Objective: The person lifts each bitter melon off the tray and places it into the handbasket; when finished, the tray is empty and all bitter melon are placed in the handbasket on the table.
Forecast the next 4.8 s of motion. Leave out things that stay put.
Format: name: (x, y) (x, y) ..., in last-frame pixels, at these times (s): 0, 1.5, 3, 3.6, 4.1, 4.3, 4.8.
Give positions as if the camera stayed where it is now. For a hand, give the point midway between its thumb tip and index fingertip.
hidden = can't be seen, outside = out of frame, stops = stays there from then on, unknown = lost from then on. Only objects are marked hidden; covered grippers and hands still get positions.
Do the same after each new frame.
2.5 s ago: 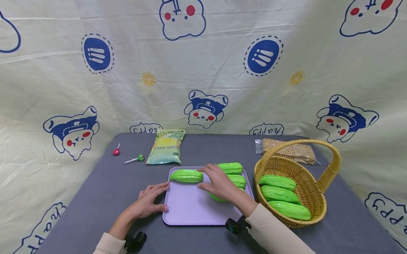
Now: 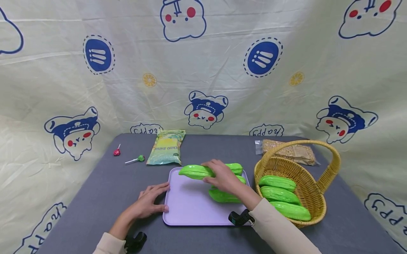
green bitter melon: (196, 172) (270, 191) (283, 169) (282, 169) (281, 169) (281, 170) (279, 173)
right hand: (209, 171) (280, 190) (295, 169) (290, 166) (288, 167) (287, 167) (285, 169)

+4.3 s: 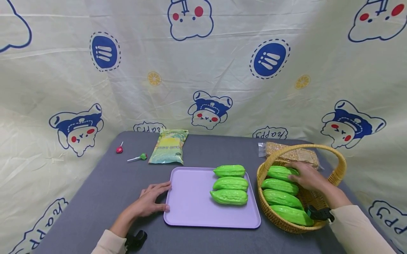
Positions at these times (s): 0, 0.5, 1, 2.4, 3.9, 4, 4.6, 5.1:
right hand: (290, 171) (288, 173) (287, 174) (285, 180) (240, 196) (239, 196) (237, 197) (235, 200)

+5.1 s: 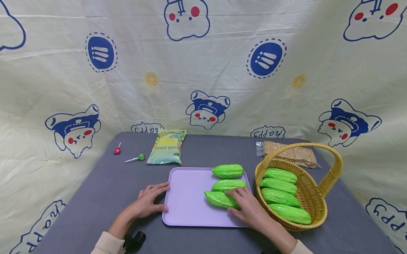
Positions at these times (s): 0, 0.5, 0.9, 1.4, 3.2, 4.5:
green bitter melon: (223, 200) (220, 202) (220, 202) (228, 194) (285, 193) (306, 190)
right hand: (233, 200) (231, 203) (232, 203) (239, 196) (294, 198) (313, 193)

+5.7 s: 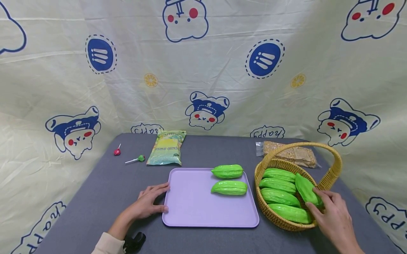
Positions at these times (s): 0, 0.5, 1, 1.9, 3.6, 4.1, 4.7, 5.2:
right hand: (316, 196) (315, 199) (313, 200) (296, 195) (239, 185) (235, 184) stops

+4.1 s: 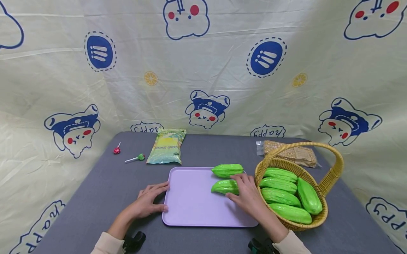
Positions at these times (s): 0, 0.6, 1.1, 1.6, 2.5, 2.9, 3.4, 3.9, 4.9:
green bitter melon: (229, 187) (229, 187) (225, 189) (222, 190) (232, 188) (244, 187) (266, 189) (284, 187) (286, 175)
right hand: (235, 184) (234, 184) (234, 187) (233, 189) (243, 186) (255, 187) (276, 189) (294, 186) (297, 173)

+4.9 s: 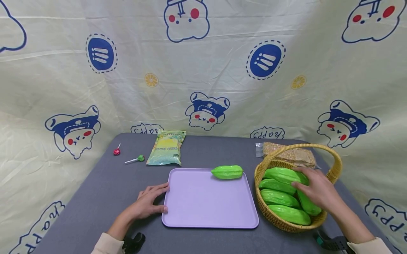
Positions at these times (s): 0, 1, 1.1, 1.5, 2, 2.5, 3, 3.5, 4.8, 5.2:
right hand: (296, 175) (288, 172) (288, 172) (289, 171) (290, 171) (292, 169) (293, 179) (280, 195) (233, 185) (231, 177)

